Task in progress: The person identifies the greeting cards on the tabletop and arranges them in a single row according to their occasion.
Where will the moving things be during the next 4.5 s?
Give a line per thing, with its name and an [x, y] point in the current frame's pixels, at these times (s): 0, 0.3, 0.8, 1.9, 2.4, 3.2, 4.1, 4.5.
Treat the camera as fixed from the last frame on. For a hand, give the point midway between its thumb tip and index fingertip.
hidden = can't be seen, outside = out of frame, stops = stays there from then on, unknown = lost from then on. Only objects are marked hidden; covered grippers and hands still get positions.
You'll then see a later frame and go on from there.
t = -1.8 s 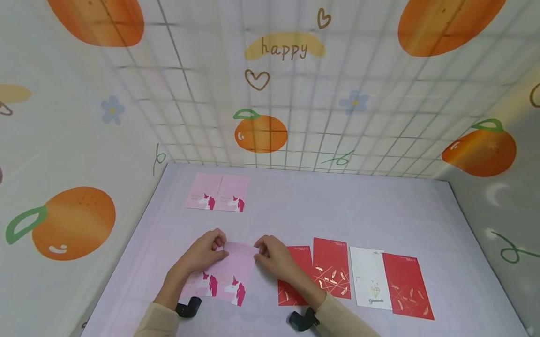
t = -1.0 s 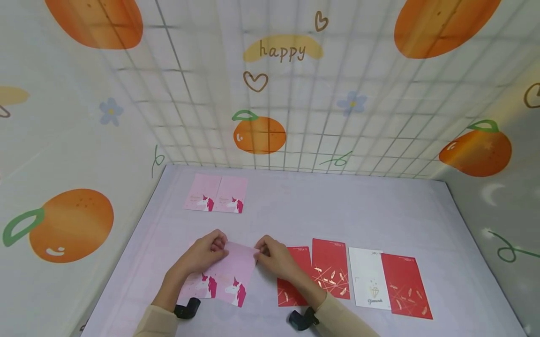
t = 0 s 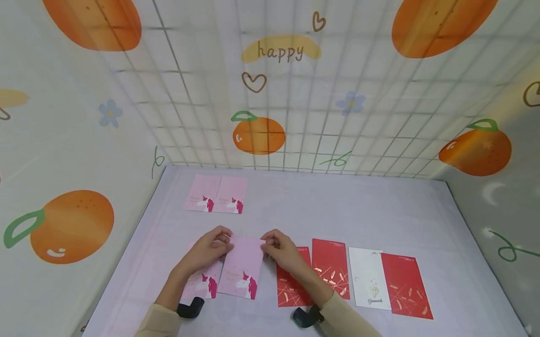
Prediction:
pink unicorn greeting card: [241, 267] [244, 265] [252, 260] [266, 250] [265, 248] [261, 237] [262, 234] [263, 231]
left hand: [232, 241] [234, 239] [240, 238] [247, 249] [247, 248] [244, 240] [244, 238] [245, 234]
right hand: [259, 242] [262, 240] [272, 235] [285, 228] [284, 228] [277, 244] [277, 242] [279, 238]

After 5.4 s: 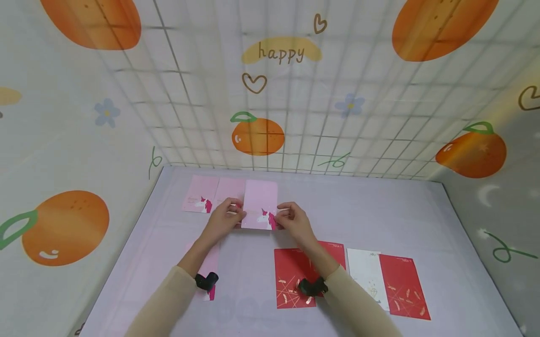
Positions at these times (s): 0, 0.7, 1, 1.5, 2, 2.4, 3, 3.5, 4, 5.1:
left hand: [243, 209] [244, 197] [244, 198] [244, 200] [244, 200] [244, 200] [244, 200] [245, 199] [248, 208] [249, 236]
right hand: [274, 211] [272, 200] [272, 202] [271, 202] [272, 202] [272, 202] [270, 201] [271, 201] [277, 207] [279, 236]

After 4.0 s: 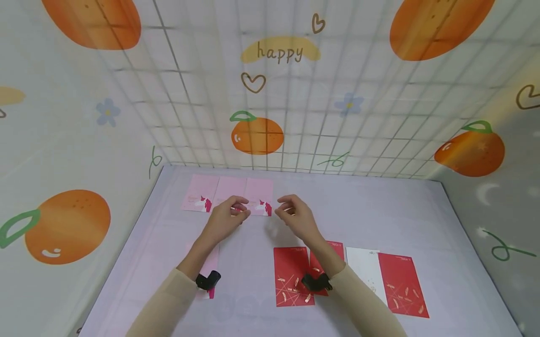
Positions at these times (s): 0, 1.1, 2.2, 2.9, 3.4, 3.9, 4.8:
left hand: [247, 207] [249, 235] [221, 240] [198, 241] [186, 246] [188, 248] [187, 252]
right hand: [276, 206] [279, 235] [250, 237] [225, 240] [216, 244] stops

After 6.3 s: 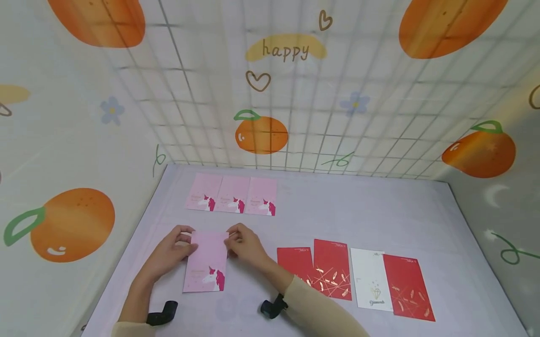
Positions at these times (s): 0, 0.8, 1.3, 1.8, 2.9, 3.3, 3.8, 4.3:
pink unicorn greeting card: [207, 261] [238, 252] [262, 252] [286, 255] [303, 240] [302, 240] [300, 239] [296, 235]
left hand: [195, 238] [225, 229] [248, 228] [272, 231] [281, 243] [281, 245] [281, 244] [277, 241]
right hand: [224, 237] [254, 226] [277, 226] [301, 229] [320, 218] [319, 218] [318, 219] [313, 231]

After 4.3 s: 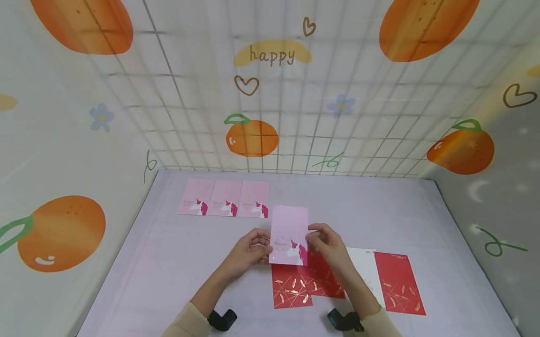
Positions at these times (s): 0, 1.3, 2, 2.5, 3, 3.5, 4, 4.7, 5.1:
pink unicorn greeting card: [289, 236] [285, 224] [283, 198] stops
left hand: [270, 243] [266, 230] [266, 204] stops
right hand: [305, 232] [299, 229] [296, 202] [296, 198] [296, 201] stops

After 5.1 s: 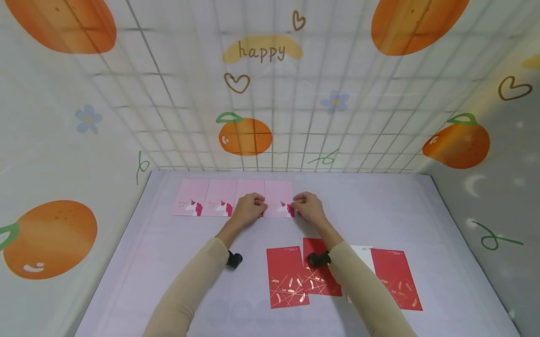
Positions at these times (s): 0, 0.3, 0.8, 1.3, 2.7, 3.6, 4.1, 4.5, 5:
left hand: [265, 203] [265, 203] [262, 204] [260, 217] [305, 233] [338, 246] [339, 251] stops
right hand: [291, 202] [291, 201] [293, 203] [299, 214] [343, 231] [367, 247] stops

